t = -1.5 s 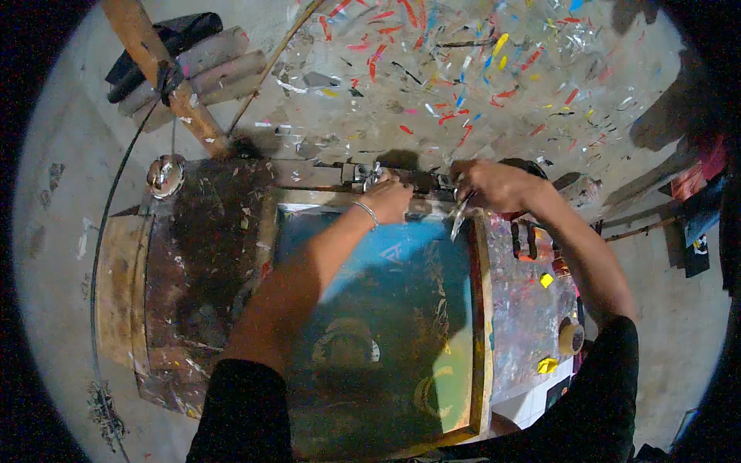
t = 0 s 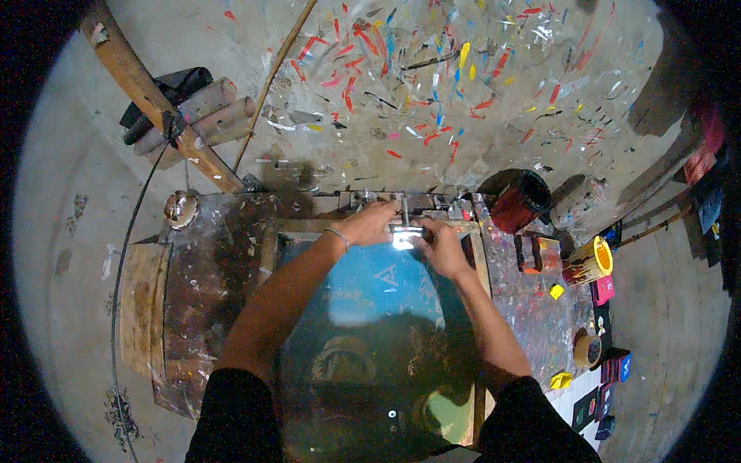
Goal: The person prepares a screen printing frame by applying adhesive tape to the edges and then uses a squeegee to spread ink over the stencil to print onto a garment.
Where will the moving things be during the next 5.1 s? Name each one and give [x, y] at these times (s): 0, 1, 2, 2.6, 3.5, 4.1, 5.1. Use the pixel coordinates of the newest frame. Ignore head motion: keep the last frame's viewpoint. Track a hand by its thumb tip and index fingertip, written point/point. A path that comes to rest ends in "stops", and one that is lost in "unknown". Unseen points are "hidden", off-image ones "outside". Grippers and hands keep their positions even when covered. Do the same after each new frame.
metal hinge clamp: [405, 234] [409, 235] [413, 233] [424, 223] [429, 230] [432, 235] [410, 238]
left hand: [391, 238]/[397, 211] [397, 234]/[401, 207] [407, 234]/[418, 213] [410, 231]/[411, 220] [430, 205]/[440, 188] [410, 229]/[425, 214] [413, 227]/[423, 209]
right hand: [415, 236]/[420, 224] [409, 202]/[403, 203] [404, 197]/[417, 202] [409, 189]/[415, 180] [433, 156]/[432, 160] [421, 204]/[428, 200] [420, 182]/[411, 188]

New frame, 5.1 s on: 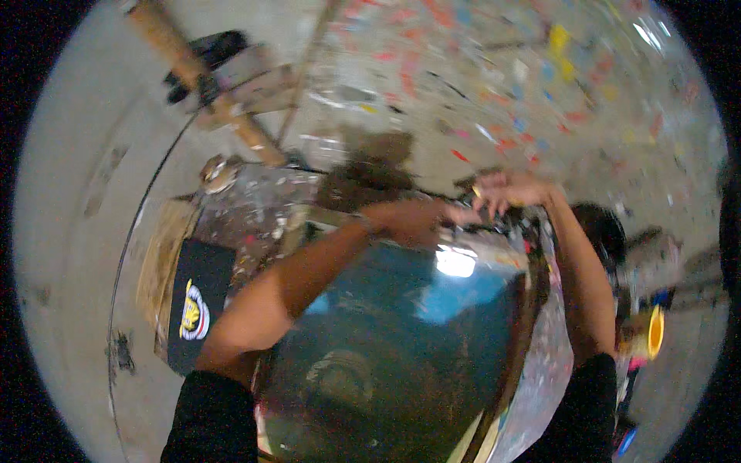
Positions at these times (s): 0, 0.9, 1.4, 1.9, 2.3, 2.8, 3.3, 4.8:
metal hinge clamp: [456, 258] [443, 251] [443, 253] [452, 254] [449, 253] [458, 255] [450, 266] [449, 246]
wooden screen printing frame: [388, 347] [388, 347] [388, 347] [388, 347] [387, 348] [384, 355] [384, 368] [388, 366]
left hand: [461, 246]/[479, 227] [453, 209]/[442, 201] [458, 201]/[440, 203] [461, 210]/[443, 203] [267, 376]/[270, 367] [251, 432]/[238, 422] [257, 430]/[242, 414] [305, 451]/[305, 443]
right hand: [482, 194]/[471, 199] [528, 262]/[527, 256] [530, 302]/[531, 304] [482, 203]/[478, 211] [458, 205]/[451, 213] [465, 206]/[471, 215] [449, 210]/[467, 230] [602, 416]/[618, 402]

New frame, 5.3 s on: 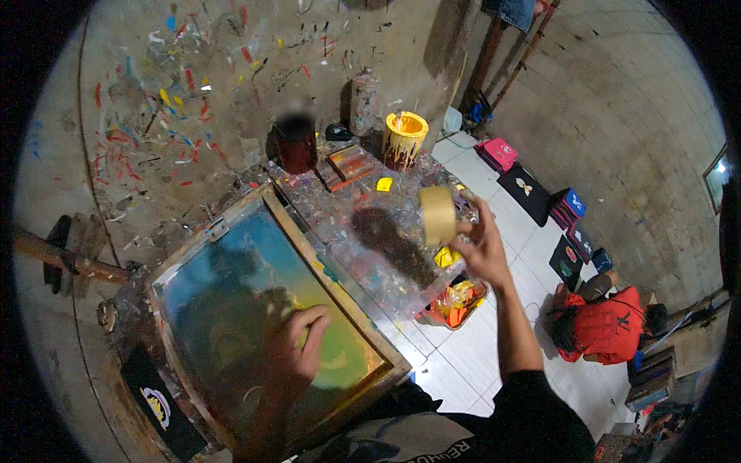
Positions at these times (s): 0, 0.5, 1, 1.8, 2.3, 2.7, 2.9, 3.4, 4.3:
roll of tan packing tape: [438, 216] [380, 280] [376, 327] [420, 426] [481, 417] [505, 410] [493, 330] [469, 203] [462, 202]
left hand: [326, 318]/[324, 312] [369, 321]/[351, 275] [359, 327]/[355, 322] [148, 320]/[147, 329] unknown
right hand: [449, 248]/[461, 199] [406, 320]/[419, 272] [396, 355]/[399, 306] [435, 440]/[407, 422] outside/[472, 439] [503, 428]/[499, 407] [497, 363]/[497, 351] [452, 204]/[453, 187] [416, 415]/[404, 391]

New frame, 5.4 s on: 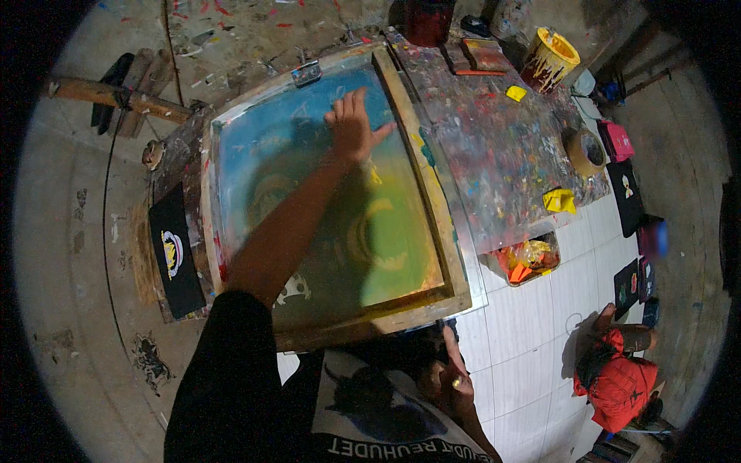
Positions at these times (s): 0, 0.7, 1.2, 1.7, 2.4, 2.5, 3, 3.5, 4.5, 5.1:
roll of tan packing tape: [585, 152] [585, 152] [585, 152] [585, 152] [578, 150] [579, 151] [540, 307] [505, 332] [479, 335] [444, 390]
left hand: [388, 125]/[363, 92] [434, 300]/[438, 255] [427, 298]/[427, 292] [417, 206]/[418, 185] [431, 316]/[449, 292] [428, 316]/[449, 289] [491, 281]/[510, 244] [490, 307]/[494, 294] [462, 293]/[458, 288] [184, 149]/[179, 153]
right hand: [457, 379]/[447, 332] [436, 392]/[431, 345] [485, 372]/[474, 353] [483, 357]/[481, 338] [563, 127]/[564, 124] [565, 130]/[565, 127] [539, 290]/[532, 278] [500, 314]/[496, 301] [459, 361]/[505, 300] [435, 398]/[435, 362]

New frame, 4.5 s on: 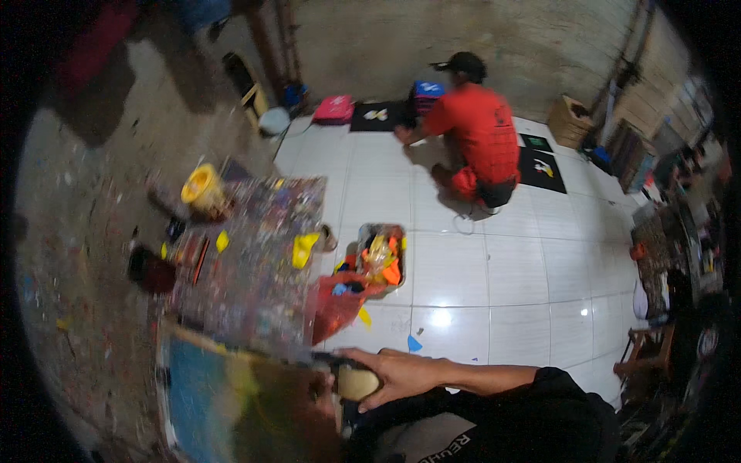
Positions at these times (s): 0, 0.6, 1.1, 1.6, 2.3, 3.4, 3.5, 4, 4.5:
roll of tan packing tape: [357, 382] [415, 413] [358, 438] [368, 457] [310, 235] [280, 214] stops
left hand: [327, 375]/[325, 375] [162, 461]/outside unknown
right hand: [364, 407]/[339, 350] [428, 418]/[399, 404] [408, 459]/[403, 452] outside [300, 238]/[288, 222] outside/[347, 462] outside/[351, 445] outside/[355, 449] outside/[364, 449]

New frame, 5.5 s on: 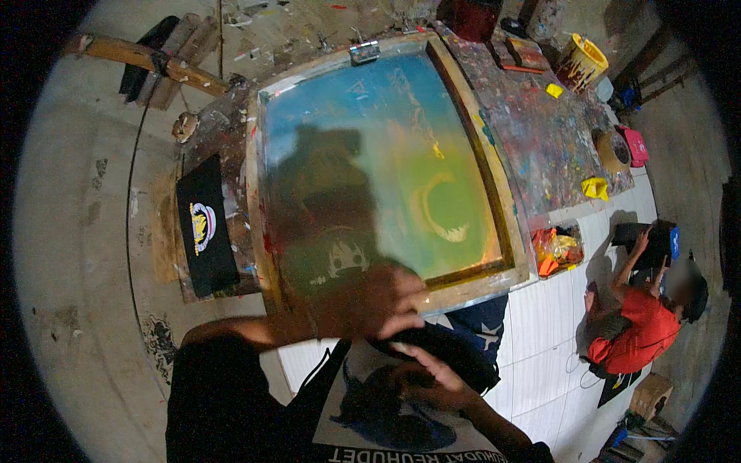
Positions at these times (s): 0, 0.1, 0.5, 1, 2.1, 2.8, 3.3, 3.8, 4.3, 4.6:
roll of tan packing tape: [613, 150] [613, 150] [613, 150] [613, 150] [590, 263] [452, 362] [500, 376] [586, 377] [618, 181] [617, 151]
left hand: [409, 321]/[419, 290] [407, 344]/[421, 321] [393, 260]/[402, 219] [355, 138]/[360, 108] [531, 242]/[544, 227] [397, 306]/[395, 296] [105, 154]/[111, 138] unknown
right hand: [403, 394]/[396, 349] [415, 395]/[407, 361] [465, 369]/[459, 343] [545, 278]/[550, 277] [554, 255]/[551, 251] [440, 383]/[477, 317] [492, 381]/[485, 369] [565, 451]/[566, 432] [607, 175]/[611, 168] [603, 147]/[613, 135]

